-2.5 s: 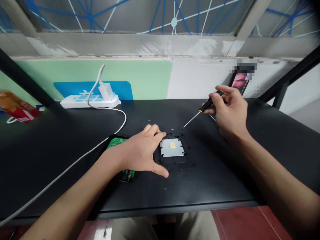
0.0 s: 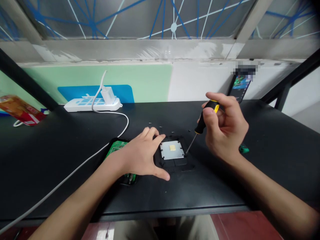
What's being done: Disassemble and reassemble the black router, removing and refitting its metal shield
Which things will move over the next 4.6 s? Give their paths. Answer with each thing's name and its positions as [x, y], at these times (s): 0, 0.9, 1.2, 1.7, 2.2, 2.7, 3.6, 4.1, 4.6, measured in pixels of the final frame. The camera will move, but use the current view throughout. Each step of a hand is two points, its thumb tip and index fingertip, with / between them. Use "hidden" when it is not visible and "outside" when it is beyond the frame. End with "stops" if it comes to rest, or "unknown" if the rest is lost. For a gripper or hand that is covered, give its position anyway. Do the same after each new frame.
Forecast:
black and yellow screwdriver: [202, 121] [201, 123] [200, 124] [200, 128] [200, 129] [198, 128] [203, 123] [202, 127] [204, 130]
right hand: [206, 109]/[206, 95] [205, 115]/[207, 96] [204, 116]/[203, 98] [204, 121]/[206, 107] [206, 122]/[206, 108] [190, 126]/[195, 116] [195, 125]/[196, 110] [191, 125]/[195, 116] [192, 128]/[197, 119]

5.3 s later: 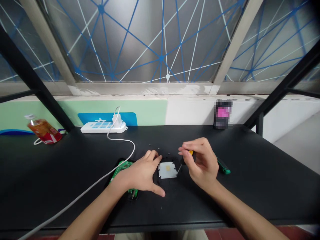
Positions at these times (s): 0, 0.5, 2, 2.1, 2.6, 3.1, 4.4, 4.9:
right hand: [183, 152]/[184, 147] [182, 159]/[185, 148] [181, 155]/[186, 148] [184, 151]/[186, 147] [178, 157]/[183, 149] [199, 150]/[189, 146] [186, 153]/[185, 146] [189, 153]/[186, 145]

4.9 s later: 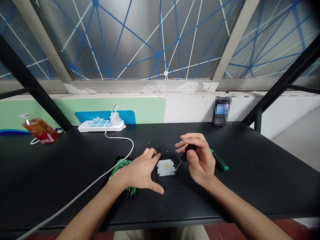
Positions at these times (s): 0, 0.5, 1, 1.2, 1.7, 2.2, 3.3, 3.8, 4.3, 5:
black and yellow screwdriver: [186, 154] [187, 153] [185, 154] [187, 154] [189, 156] [185, 153] [193, 132] stops
right hand: [187, 151]/[184, 142] [196, 147]/[187, 138] [189, 148]/[185, 140] [194, 149]/[185, 144] [199, 151]/[188, 144] [189, 151]/[185, 139] [199, 125]/[201, 120] stops

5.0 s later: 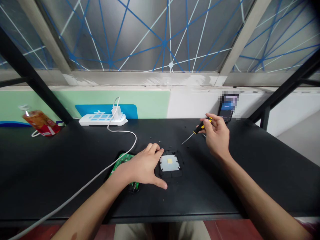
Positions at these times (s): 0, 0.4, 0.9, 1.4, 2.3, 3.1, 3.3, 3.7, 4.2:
black and yellow screwdriver: [199, 129] [199, 129] [177, 141] [170, 140] [169, 143] [166, 141] [167, 145] [168, 148] [169, 147]
right hand: [204, 119]/[205, 115] [205, 119]/[208, 113] [177, 138]/[179, 127] [169, 138]/[170, 127] [170, 141]/[170, 129] [162, 144]/[162, 132] [167, 145]/[163, 133] [174, 148]/[164, 139] [171, 150]/[165, 137]

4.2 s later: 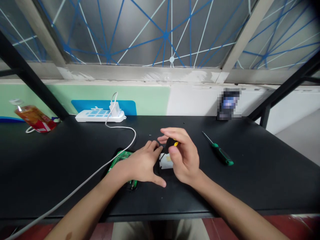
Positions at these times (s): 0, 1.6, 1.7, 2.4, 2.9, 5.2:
right hand: [171, 147]/[166, 134] [160, 145]/[163, 134] [166, 141]/[164, 129] [164, 143]/[166, 133] [164, 142]/[165, 131] [166, 145]/[164, 132]

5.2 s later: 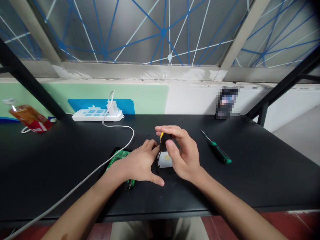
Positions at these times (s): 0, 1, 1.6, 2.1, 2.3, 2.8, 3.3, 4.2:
black and yellow screwdriver: [164, 141] [165, 140] [167, 140] [189, 126] [185, 125] [183, 125] [181, 127] [187, 143]
left hand: [164, 185]/[166, 153] [165, 185]/[165, 152] [164, 185]/[165, 151] [163, 186]/[162, 146] [166, 187]/[163, 146] [163, 154]/[160, 144] [157, 146]/[157, 148] [151, 143]/[151, 145]
right hand: [164, 144]/[161, 130] [160, 145]/[163, 131] [165, 140]/[163, 127] [195, 119]/[198, 109] [191, 117]/[194, 112] [190, 117]/[192, 113] [188, 118]/[189, 114] [179, 135]/[180, 133]

